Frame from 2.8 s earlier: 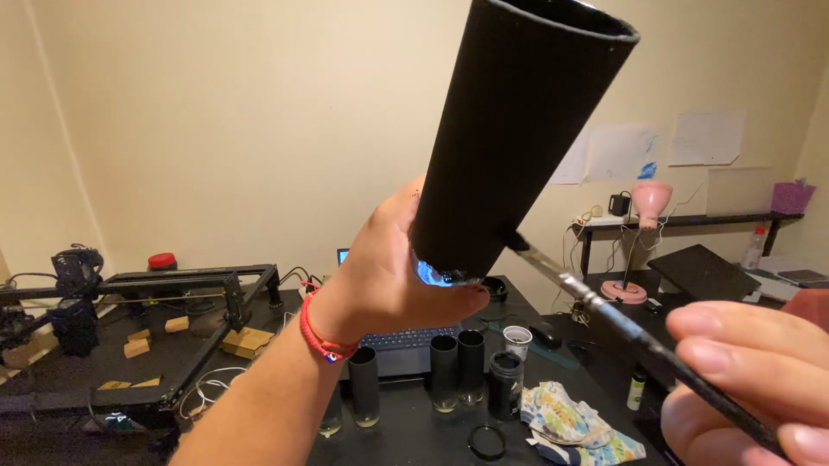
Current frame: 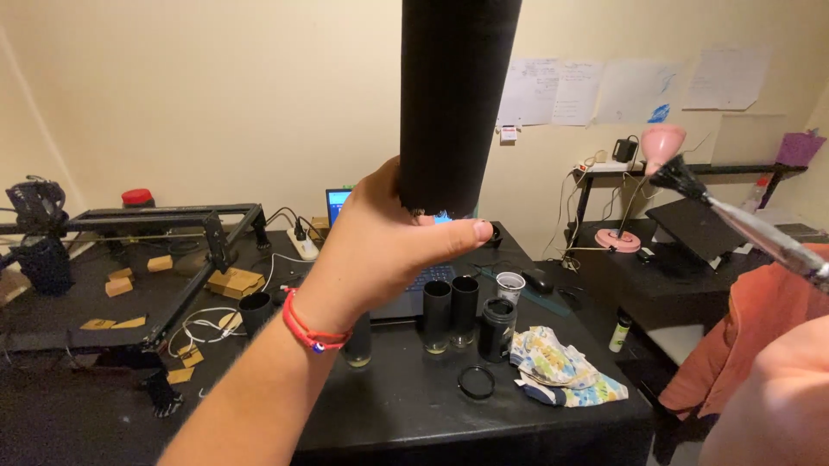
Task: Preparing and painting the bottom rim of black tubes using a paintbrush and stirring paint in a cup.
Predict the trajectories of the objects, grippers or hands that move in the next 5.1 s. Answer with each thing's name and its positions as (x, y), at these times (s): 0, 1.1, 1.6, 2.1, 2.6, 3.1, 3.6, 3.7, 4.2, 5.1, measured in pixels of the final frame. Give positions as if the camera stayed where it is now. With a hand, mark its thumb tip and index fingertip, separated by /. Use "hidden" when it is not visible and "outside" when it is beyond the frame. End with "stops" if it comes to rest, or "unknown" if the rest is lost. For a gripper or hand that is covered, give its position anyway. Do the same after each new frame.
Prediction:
black painted glass tube: (453, 97) outside (543, 51) (563, 99) (539, 145) (552, 174) (538, 188) (529, 193) (513, 220) (526, 238)
black-handled paintbrush: hidden hidden hidden (617, 267) (612, 287) (613, 234) (621, 279) (615, 293) (602, 319) (574, 263)
left hand: (483, 230)/(440, 213) (491, 120)/(424, 52) (441, 157)/(400, 94) (474, 200)/(424, 149) (469, 214)/(431, 181) (439, 220)/(446, 193) (449, 239)/(440, 206) (452, 251)/(437, 220) (458, 287)/(437, 269) (448, 294)/(434, 261)

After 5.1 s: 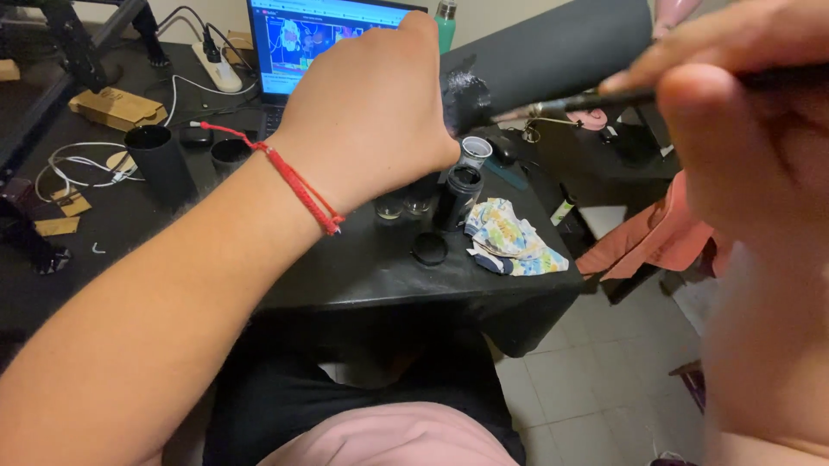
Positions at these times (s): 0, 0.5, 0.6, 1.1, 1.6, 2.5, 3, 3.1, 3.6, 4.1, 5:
black painted glass tube: (544, 62) (537, 92) (535, 94) (540, 111) (552, 117) (522, 97) (445, 127) (451, 131) (454, 136) (442, 130) (422, 130)
black-handled paintbrush: (641, 95) (585, 28) (604, 70) (614, 98) (629, 101) (608, 167) (594, 284) (569, 296) (592, 285) (616, 265) (597, 284)
left hand: (420, 137)/(406, 85) (390, 120)/(416, 81) (385, 113)/(420, 66) (385, 110)/(436, 11) (389, 113)/(449, 3) (419, 168)/(407, 56) (466, 237)/(449, 219) (476, 241)/(470, 222) (475, 236)/(470, 228) (476, 232)/(461, 213) (484, 248)/(473, 218)
right hand: (676, 64)/(644, 67) (669, 12)/(616, 45) (687, 33)/(623, 54) (650, 91)/(645, 85) (689, 72)/(624, 72) (652, 182)/(651, 176) (622, 306)/(623, 286) (580, 307)/(588, 286) (607, 288)/(618, 283) (626, 275)/(619, 277) (628, 276)/(590, 280)

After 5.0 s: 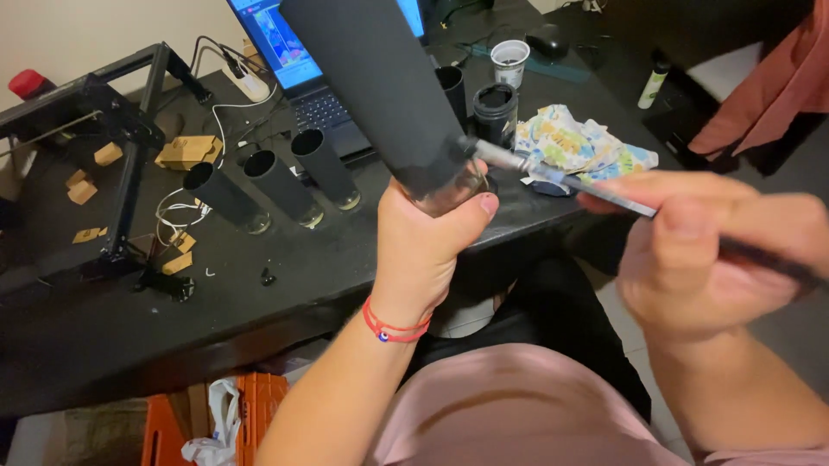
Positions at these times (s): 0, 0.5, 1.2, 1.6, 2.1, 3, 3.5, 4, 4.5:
black painted glass tube: (382, 91) (375, 91) (367, 94) (369, 104) (366, 105) (339, 112) (354, 124) (355, 116) (361, 118)
black-handled paintbrush: (641, 211) (632, 252) (580, 303) (621, 283) (628, 277) (557, 330) (551, 335) (562, 326) (551, 323)
left hand: (495, 198)/(477, 166) (496, 199)/(478, 166) (492, 204)/(476, 173) (495, 220)/(480, 187) (488, 236)/(472, 175) (443, 283)/(460, 207) (453, 281)/(469, 207) (470, 278)/(472, 202) (477, 254)/(466, 204)
right hand: (677, 194)/(637, 204) (661, 264)/(625, 259) (623, 297)/(604, 314) (673, 302)/(681, 295) (672, 300)/(632, 282) (588, 365)/(586, 315) (610, 395)/(620, 366) (617, 386)/(602, 330) (606, 375)/(603, 325)

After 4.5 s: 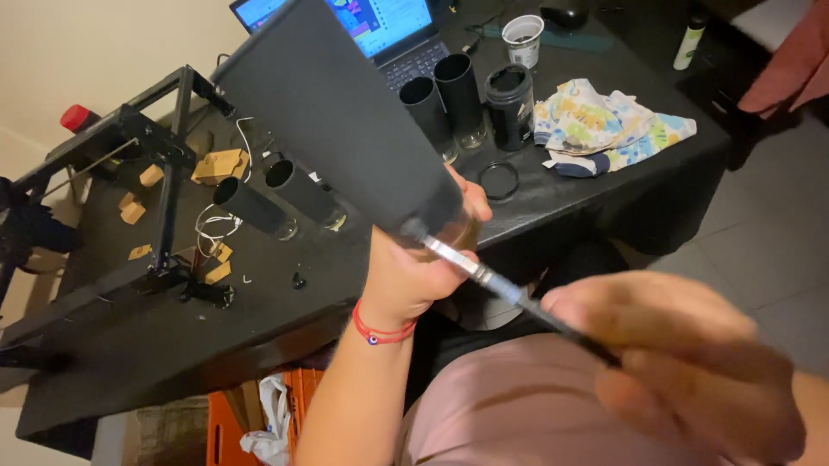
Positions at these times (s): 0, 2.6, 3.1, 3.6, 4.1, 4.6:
black painted glass tube: (347, 127) (378, 213) (402, 164) (397, 143) stops
black-handled paintbrush: (557, 324) hidden hidden outside (618, 197) (587, 170)
left hand: (478, 254)/(465, 202) (398, 253)/(382, 243) (421, 207)/(408, 206) (417, 183)/(411, 201) (444, 211)/(439, 204) (505, 220)/(480, 198)

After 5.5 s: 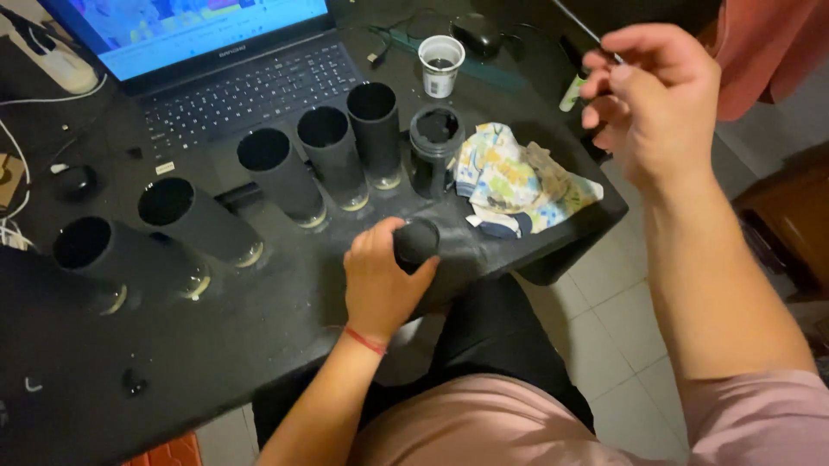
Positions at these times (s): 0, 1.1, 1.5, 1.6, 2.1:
black-handled paintbrush: (596, 40) (447, 44) (473, 47) (493, 53) (455, 328)
small white plastic cup: (440, 66) (430, 61) (453, 47) (469, 49) (429, 277)
round black jar lid: (416, 241) (407, 235) (409, 238) (408, 237) (391, 242)
left hand: (433, 261)/(403, 227) (423, 257)/(398, 224) (429, 261)/(402, 226) (430, 260)/(403, 226) (452, 312)/(422, 249)
right hand: (609, 71)/(607, 47) (431, 73)/(444, 13) (458, 60)/outside (475, 60)/outside (452, 304)/(478, 215)

